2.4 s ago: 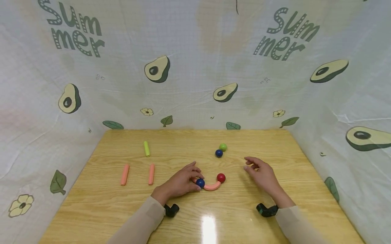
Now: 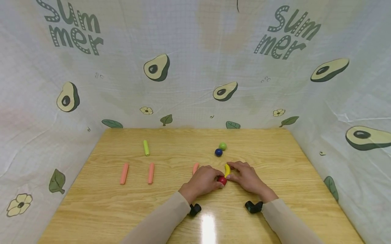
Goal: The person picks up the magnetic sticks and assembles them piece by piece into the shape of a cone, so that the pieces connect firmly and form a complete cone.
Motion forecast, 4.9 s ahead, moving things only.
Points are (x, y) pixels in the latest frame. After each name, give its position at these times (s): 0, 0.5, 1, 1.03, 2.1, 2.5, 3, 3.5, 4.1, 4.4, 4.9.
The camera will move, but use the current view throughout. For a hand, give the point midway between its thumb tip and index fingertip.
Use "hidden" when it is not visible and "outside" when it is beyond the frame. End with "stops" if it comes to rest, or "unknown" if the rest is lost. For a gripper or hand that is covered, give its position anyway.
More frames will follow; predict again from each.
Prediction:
yellow curved magnetic stick: (227, 170) (224, 170) (219, 171) (219, 171) (222, 173) (222, 171) (222, 171) stops
left hand: (226, 184) (226, 185) (225, 185) (225, 185) (224, 187) (223, 187) (222, 185) (206, 171) (199, 171) stops
right hand: (228, 171) (226, 172) (226, 172) (226, 172) (225, 178) (226, 176) (224, 172) (223, 173) (222, 173) stops

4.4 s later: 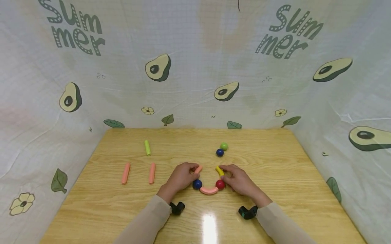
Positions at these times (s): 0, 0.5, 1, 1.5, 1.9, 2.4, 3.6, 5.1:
blue magnetic ball: (220, 152) (220, 152) (220, 152) (220, 152) (219, 152) (218, 156) (211, 166) (210, 169)
right hand: (222, 174) (221, 175) (223, 172) (226, 153) (222, 152) (219, 155) (211, 168) (222, 176)

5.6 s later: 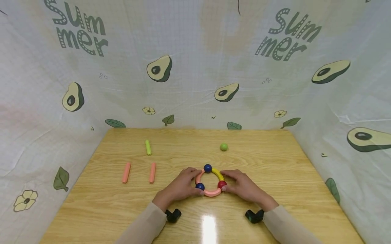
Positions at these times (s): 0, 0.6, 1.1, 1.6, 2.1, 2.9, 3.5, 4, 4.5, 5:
yellow curved magnetic stick: (218, 174) (211, 168) (209, 165) stops
red magnetic ball: (222, 185) (219, 176) (218, 172) stops
blue magnetic ball: (208, 168) (200, 166) (198, 165) stops
pink curved magnetic stick: (212, 193) (213, 188) stops
pink straight magnetic stick: (153, 173) (153, 173) (153, 173) (153, 173) (153, 173) (153, 170) (153, 169) (155, 170) (154, 164) (160, 158)
left hand: (205, 184) (200, 183) (200, 189) (200, 190) (199, 190) (164, 165) (153, 170) (154, 170) (152, 164) (161, 159)
right hand: (222, 182) (219, 176) (220, 172) (218, 173) stops

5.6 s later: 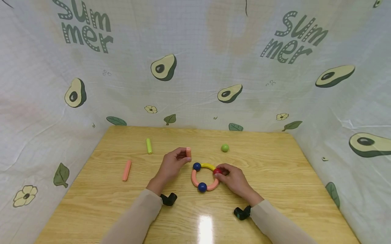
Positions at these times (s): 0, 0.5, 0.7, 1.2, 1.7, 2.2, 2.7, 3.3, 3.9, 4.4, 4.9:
yellow curved magnetic stick: (208, 166) (208, 166) (208, 166) (208, 166) (208, 166) (210, 165) (211, 166) (214, 170) stops
red magnetic ball: (218, 172) (217, 172) (217, 172) (217, 172) (218, 173) (217, 174) (217, 176) (215, 182) (212, 184) stops
blue magnetic ball: (202, 187) (202, 187) (202, 187) (202, 187) (202, 187) (199, 185) (196, 181) (193, 177) stops
blue magnetic ball: (197, 166) (197, 166) (197, 166) (197, 166) (197, 166) (199, 164) (201, 162) (206, 164) stops
pink curved magnetic stick: (214, 186) (214, 186) (214, 186) (214, 186) (214, 186) (211, 186) (208, 185) (202, 186) (199, 186) stops
pink curved magnetic stick: (194, 178) (194, 178) (194, 178) (194, 178) (194, 178) (194, 175) (194, 168) (197, 167) stops
pink straight magnetic stick: (189, 154) (197, 157) (198, 158) (197, 159) (198, 159) (199, 156) (202, 154) (208, 155) stops
left hand: (191, 156) (200, 159) (200, 160) (200, 167) (200, 166) (199, 180) (199, 184) (195, 178) (193, 176) (191, 175) (160, 162)
right hand: (217, 174) (217, 173) (217, 174) (217, 174) (218, 174) (217, 175) (217, 176) (215, 185) (213, 187) stops

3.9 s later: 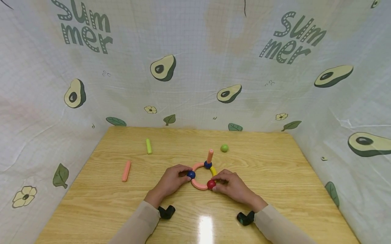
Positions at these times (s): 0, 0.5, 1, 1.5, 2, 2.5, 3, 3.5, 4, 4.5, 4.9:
pink straight magnetic stick: (126, 171) (126, 171) (126, 171) (126, 171) (127, 170) (131, 165) (144, 160) (171, 162) (187, 167) (190, 168) (192, 167)
left hand: (193, 176) (191, 175) (159, 162) (125, 163) (126, 169) (128, 169) (145, 162) (172, 164) (190, 170) (193, 170) (195, 171)

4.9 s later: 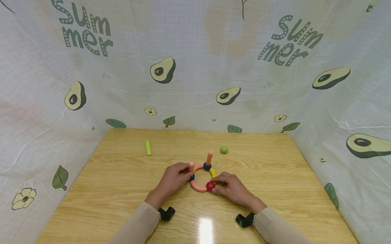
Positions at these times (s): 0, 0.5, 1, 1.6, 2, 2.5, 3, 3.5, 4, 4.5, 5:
yellow curved magnetic stick: (213, 173) (213, 173) (214, 177) (214, 178) (213, 184) (212, 185) (209, 189) (207, 189) (205, 187) stops
red magnetic ball: (211, 186) (210, 186) (209, 187) (209, 187) (204, 190) (202, 191) (197, 190) (195, 187) (194, 182) stops
blue magnetic ball: (191, 177) (192, 177) (192, 176) (191, 176) (191, 173) (191, 173) (194, 169) (196, 167) (200, 164) stops
blue magnetic ball: (207, 166) (207, 166) (208, 167) (209, 168) (211, 170) (212, 172) (213, 176) stops
pink curved magnetic stick: (197, 188) (197, 188) (196, 187) (196, 187) (193, 185) (191, 186) (191, 181) (191, 176) (192, 171) stops
pink curved magnetic stick: (198, 167) (198, 167) (199, 166) (199, 166) (201, 167) (202, 168) (205, 168) (207, 168) stops
pink straight magnetic stick: (210, 158) (210, 158) (211, 159) (211, 159) (213, 162) (214, 165) (216, 168) stops
pink straight magnetic stick: (191, 169) (191, 169) (191, 167) (191, 167) (191, 164) (192, 164) (195, 161) (198, 158) (201, 155) stops
left hand: (194, 173) (193, 176) (193, 176) (192, 176) (191, 173) (189, 178) (189, 175) (191, 175) (189, 174) (195, 184) (196, 184)
right hand: (212, 189) (212, 189) (215, 182) (214, 168) (213, 169) (213, 173) (214, 178) (214, 182) stops

